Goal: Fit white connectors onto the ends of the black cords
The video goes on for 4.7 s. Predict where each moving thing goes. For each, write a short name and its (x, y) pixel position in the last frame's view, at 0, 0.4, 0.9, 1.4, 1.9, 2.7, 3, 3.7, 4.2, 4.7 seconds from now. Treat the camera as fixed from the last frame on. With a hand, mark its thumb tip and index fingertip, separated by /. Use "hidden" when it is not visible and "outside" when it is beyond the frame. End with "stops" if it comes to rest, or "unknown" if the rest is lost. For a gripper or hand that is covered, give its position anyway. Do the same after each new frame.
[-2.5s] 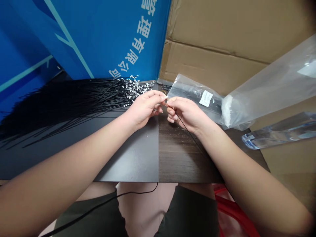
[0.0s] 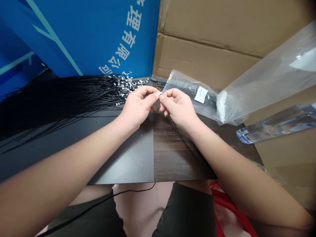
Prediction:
right hand: (158, 95)/(163, 101) (159, 94)/(164, 99) (160, 96)/(164, 101) (160, 96)/(164, 101) (162, 98)/(166, 102) (161, 97)/(166, 100) (159, 98)/(165, 101) (159, 98)/(165, 101) (160, 100)/(165, 102) (160, 101)/(165, 103)

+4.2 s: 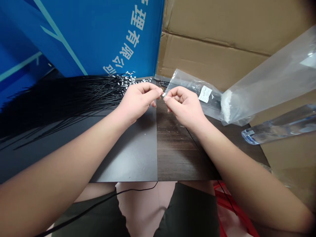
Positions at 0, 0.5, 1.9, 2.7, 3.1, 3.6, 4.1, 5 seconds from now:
thin black cord: (196, 144) (196, 145) (195, 144) (194, 146) (190, 148) (167, 156) (159, 156) (156, 157)
left hand: (166, 92)/(161, 96) (166, 97)/(164, 100) (164, 98)/(162, 102) (162, 100)/(160, 102) (164, 100)/(160, 104) (165, 100)/(161, 104) (163, 100)/(161, 104) (162, 101)/(161, 105)
right hand: (163, 99)/(169, 102) (164, 100)/(169, 102) (163, 100)/(166, 103) (164, 100)/(165, 101) (164, 101)/(160, 100) (168, 98)/(166, 99) stops

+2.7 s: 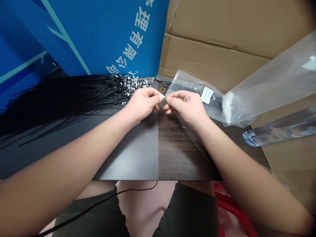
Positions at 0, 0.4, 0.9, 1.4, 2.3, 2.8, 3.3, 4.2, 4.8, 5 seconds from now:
thin black cord: (195, 146) (191, 148) (168, 155) (160, 156) (158, 157) (152, 155) (149, 155) (144, 157) (141, 157) (140, 157)
right hand: (166, 101)/(167, 101) (166, 101)/(162, 100) (170, 98)/(168, 99) (170, 98)/(169, 99) (169, 99)/(168, 101) (169, 98)/(167, 100) (169, 99)/(167, 100) (171, 97)/(168, 99) stops

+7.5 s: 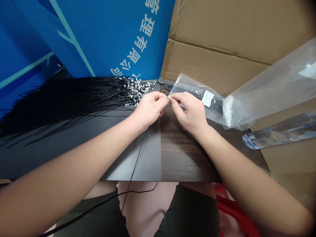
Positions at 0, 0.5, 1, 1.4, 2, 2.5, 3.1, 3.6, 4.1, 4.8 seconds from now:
thin black cord: hidden hidden hidden hidden hidden hidden hidden (175, 72) (213, 89) (188, 142)
small white connector: hidden hidden hidden (189, 111) (167, 100) hidden hidden hidden hidden (159, 99)
left hand: (169, 101)/(166, 105) (144, 80)/(142, 80) (175, 117)/(171, 117) (179, 121)/(177, 123) (169, 100)/(169, 104) (169, 108)/(166, 111) (170, 110)/(168, 113) (163, 101)/(162, 103) (153, 87)/(152, 84) (163, 101)/(160, 97)
right hand: (173, 101)/(167, 102) (200, 83)/(194, 86) (191, 109)/(193, 109) (189, 112)/(190, 112) (165, 103)/(171, 100) (167, 88)/(168, 90) (170, 85)/(171, 86) (191, 35)/(190, 42) outside/(250, 7) (162, 98)/(163, 104)

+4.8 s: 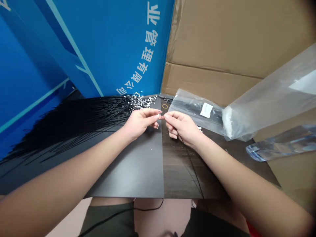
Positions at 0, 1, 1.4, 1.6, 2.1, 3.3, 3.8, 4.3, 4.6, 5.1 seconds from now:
thin black cord: (189, 157) (188, 159) (188, 159) (188, 159) (189, 160) (188, 160) (186, 159) (184, 157) (182, 157) (180, 153)
left hand: (164, 118)/(162, 113) (164, 116)/(162, 117) (165, 117)/(161, 119) (165, 118)/(160, 118) (162, 117)/(160, 115) (163, 121)/(162, 124) (162, 118)/(159, 120) (161, 118)/(159, 119) (162, 118)/(159, 119) (162, 114)/(158, 115)

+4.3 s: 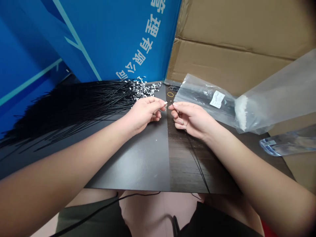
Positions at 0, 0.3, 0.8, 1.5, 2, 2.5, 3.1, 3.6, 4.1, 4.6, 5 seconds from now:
thin black cord: (193, 149) (191, 149) (191, 145) (180, 148) (185, 150) (188, 149) (186, 148) (183, 149) (182, 149) (182, 150) (184, 150)
left hand: (167, 105)/(165, 106) (169, 104)/(165, 106) (169, 100)/(164, 102) (170, 104)/(165, 107) (170, 108)/(168, 109) (172, 107)/(168, 109) (172, 106)/(170, 107) (173, 106)/(169, 107) (173, 103)/(169, 105) stops
right hand: (171, 105)/(171, 109) (172, 103)/(174, 107) (175, 103)/(178, 107) (165, 111)/(169, 114) (165, 112)/(172, 115) (167, 112)/(171, 114) (166, 110)/(172, 114) (166, 107)/(171, 112) stops

